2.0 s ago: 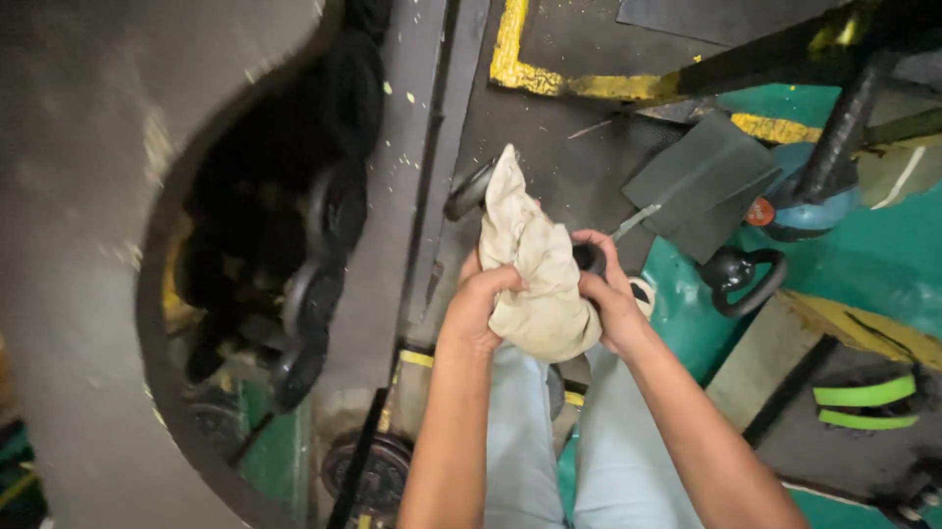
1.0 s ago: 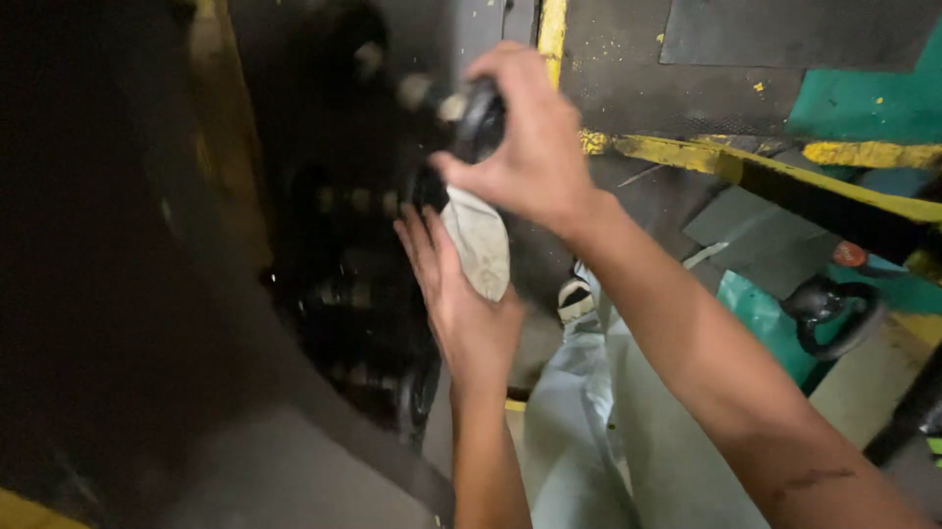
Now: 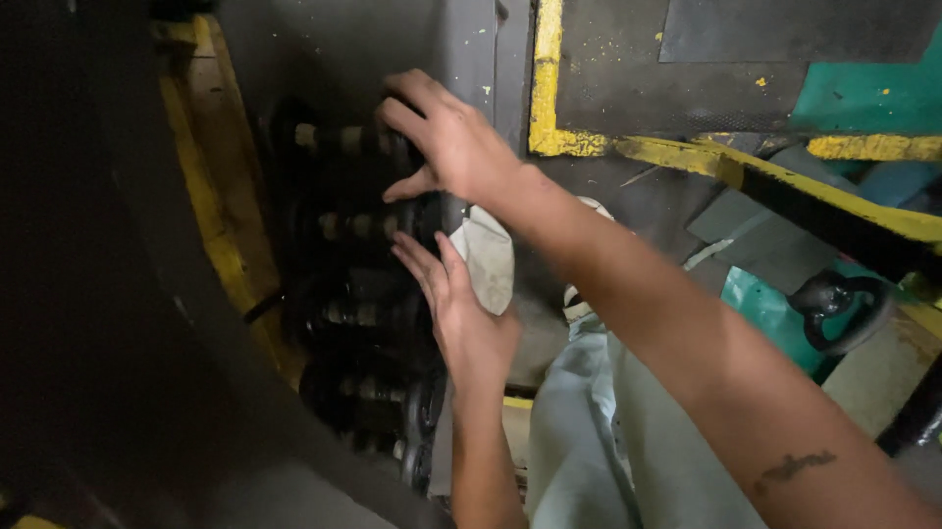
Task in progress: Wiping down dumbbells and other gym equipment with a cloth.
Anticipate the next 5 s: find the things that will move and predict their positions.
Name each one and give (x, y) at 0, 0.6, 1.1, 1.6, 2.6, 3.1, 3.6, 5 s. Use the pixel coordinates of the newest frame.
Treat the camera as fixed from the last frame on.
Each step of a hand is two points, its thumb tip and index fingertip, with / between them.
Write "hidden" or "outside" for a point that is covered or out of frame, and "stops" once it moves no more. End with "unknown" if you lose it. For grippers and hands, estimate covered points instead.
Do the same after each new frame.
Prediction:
off-white cloth: (486, 259) (473, 254) (505, 259) (545, 311) outside outside outside outside
small black dumbbell: (347, 141) outside stops
left hand: (503, 293)/(436, 230) (497, 293)/(437, 230) (524, 280)/(466, 235) (553, 308)/(477, 295) outside outside outside outside
right hand: (390, 194)/(388, 114) (421, 186)/(418, 58) (594, 226)/(621, 179) (660, 319)/(720, 262) outside outside outside outside

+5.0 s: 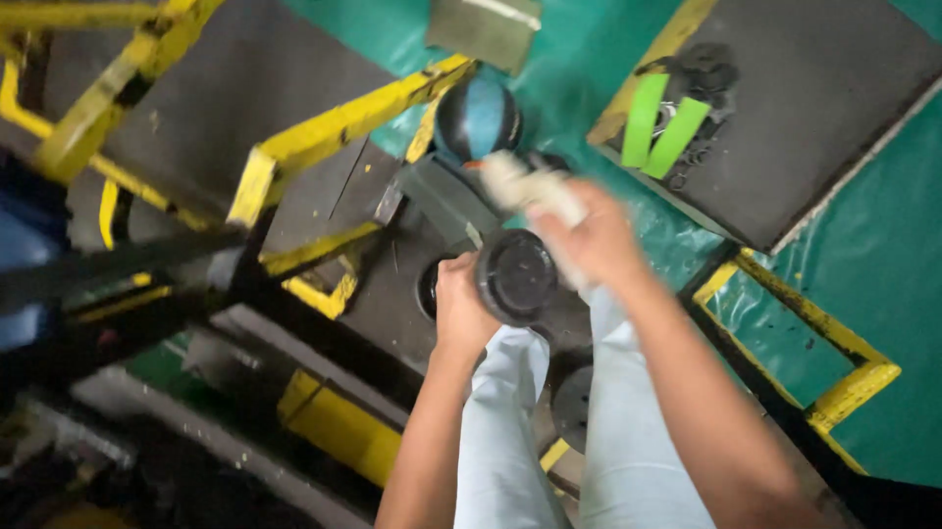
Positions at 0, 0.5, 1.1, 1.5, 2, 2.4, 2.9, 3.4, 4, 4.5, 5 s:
off-white cloth: (542, 203) (456, 261) (350, 377) (282, 504) outside outside outside (114, 473) (169, 438) (179, 424) (182, 427)
small black dumbbell: (478, 282) (404, 348) outside outside outside outside outside (99, 521) (49, 433) (69, 435) (70, 446)
left hand: (516, 292)/(499, 262) (433, 317)/(416, 302) (289, 465)/(306, 473) (274, 510)/(279, 517) outside/(279, 519) outside outside (110, 488)/(123, 469) (170, 438)/(169, 430) (170, 431)/(144, 442) (180, 427)/(149, 440)
right hand: (535, 230)/(549, 198) (456, 306)/(455, 254) (378, 395)/(369, 374) outside/(289, 497) outside outside outside (197, 470)/(216, 469) (109, 402)/(137, 397) (119, 413)/(141, 397) (93, 430)/(105, 419)

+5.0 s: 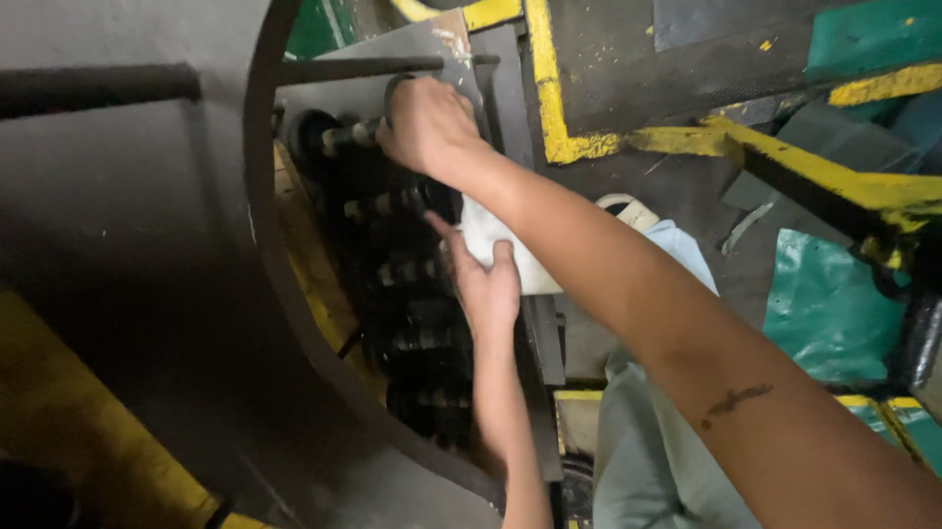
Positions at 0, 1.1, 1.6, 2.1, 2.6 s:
off-white cloth: (503, 247) (499, 247) (504, 239) (594, 273) (757, 311)
small black dumbbell: (361, 134) (336, 131) (311, 90) (311, 90) hidden
left hand: (503, 244)/(429, 214) (494, 241)/(408, 216) (506, 244)/(453, 214) (594, 286)/(568, 252) (746, 333)/(736, 303)
right hand: (385, 130)/(403, 126) (355, 133)/(401, 128) (481, 165)/(492, 143) (630, 281)/(633, 262) (794, 360)/(807, 350)

